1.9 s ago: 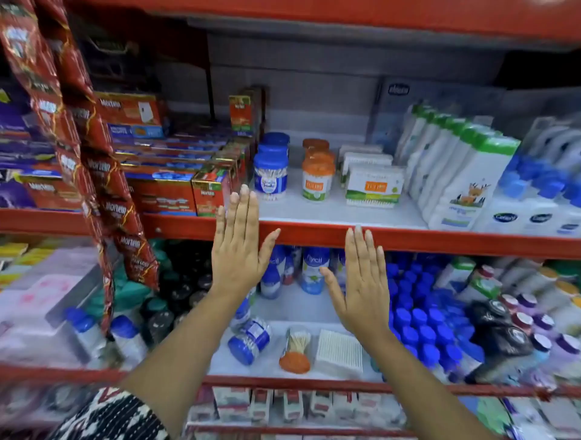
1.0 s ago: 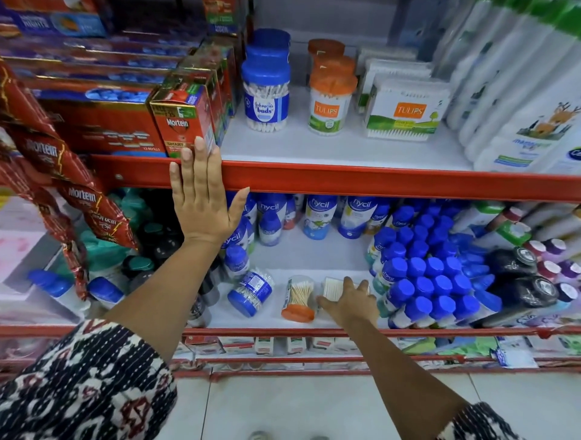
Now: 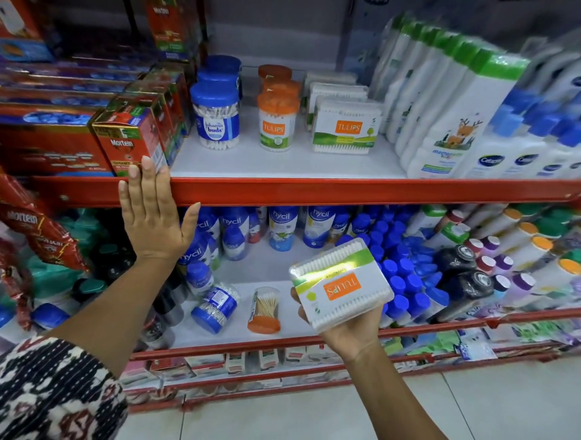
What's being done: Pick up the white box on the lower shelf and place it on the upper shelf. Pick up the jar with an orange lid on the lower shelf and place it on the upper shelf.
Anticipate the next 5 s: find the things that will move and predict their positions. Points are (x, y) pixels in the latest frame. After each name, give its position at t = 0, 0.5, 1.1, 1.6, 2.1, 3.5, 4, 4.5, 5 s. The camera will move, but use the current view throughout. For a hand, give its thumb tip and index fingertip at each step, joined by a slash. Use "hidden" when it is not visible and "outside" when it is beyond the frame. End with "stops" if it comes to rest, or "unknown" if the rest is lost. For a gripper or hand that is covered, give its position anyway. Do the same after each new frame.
white box of cotton buds: (341, 285) (387, 169) (356, 140) stops
jar with orange lid: (265, 310) (265, 310) (265, 310) (265, 310) (267, 306) (281, 155) (263, 135) (275, 144) (277, 140)
right hand: (364, 274)/(321, 268) (456, 170)/(398, 147) (323, 154)/(371, 130) (318, 190)/(351, 160) (275, 331)/(273, 278) (288, 146)/(284, 142) (274, 111)/(275, 136) (281, 117)/(294, 121) (243, 309)/(225, 285)

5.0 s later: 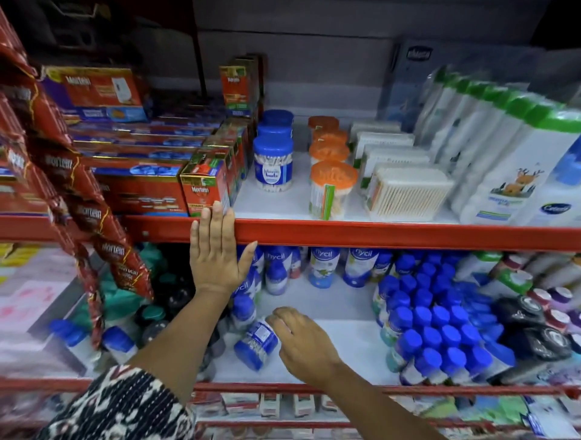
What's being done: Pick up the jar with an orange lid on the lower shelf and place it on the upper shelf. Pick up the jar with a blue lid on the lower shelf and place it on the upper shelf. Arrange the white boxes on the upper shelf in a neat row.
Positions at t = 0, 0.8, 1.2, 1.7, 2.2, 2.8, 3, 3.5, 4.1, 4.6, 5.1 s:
jar with blue lid: (258, 343) (267, 334) (332, 326) (347, 310) (269, 173) (261, 178) (260, 190) (270, 189) stops
right hand: (287, 348)/(270, 322) (270, 360)/(265, 321) (349, 335)/(321, 320) (373, 316)/(333, 296) (247, 182)/(280, 154) (235, 182)/(280, 143) (225, 151)/(262, 133) (237, 173)/(265, 144) (241, 179)/(252, 144) (308, 176)/(331, 161) (311, 185)/(315, 148)

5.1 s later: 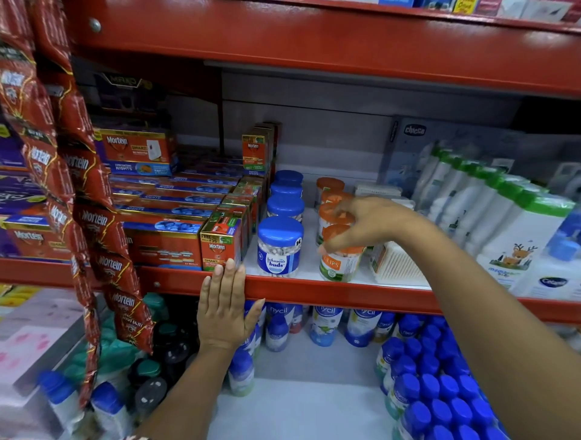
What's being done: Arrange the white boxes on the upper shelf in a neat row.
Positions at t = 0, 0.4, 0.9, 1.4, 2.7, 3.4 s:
white box of cotton buds: (396, 266) (396, 266) (396, 266) (444, 271) (504, 288) (451, 269)
left hand: (259, 292)/(236, 261) (259, 293)/(236, 261) (259, 295)/(236, 260) (410, 277)/(396, 248) (410, 299)/(400, 258) (391, 285)/(383, 261)
right hand: (323, 249)/(326, 212) (323, 250)/(324, 218) (330, 254)/(332, 213) (439, 243)/(456, 228) (460, 307)/(487, 258) (427, 280)/(446, 241)

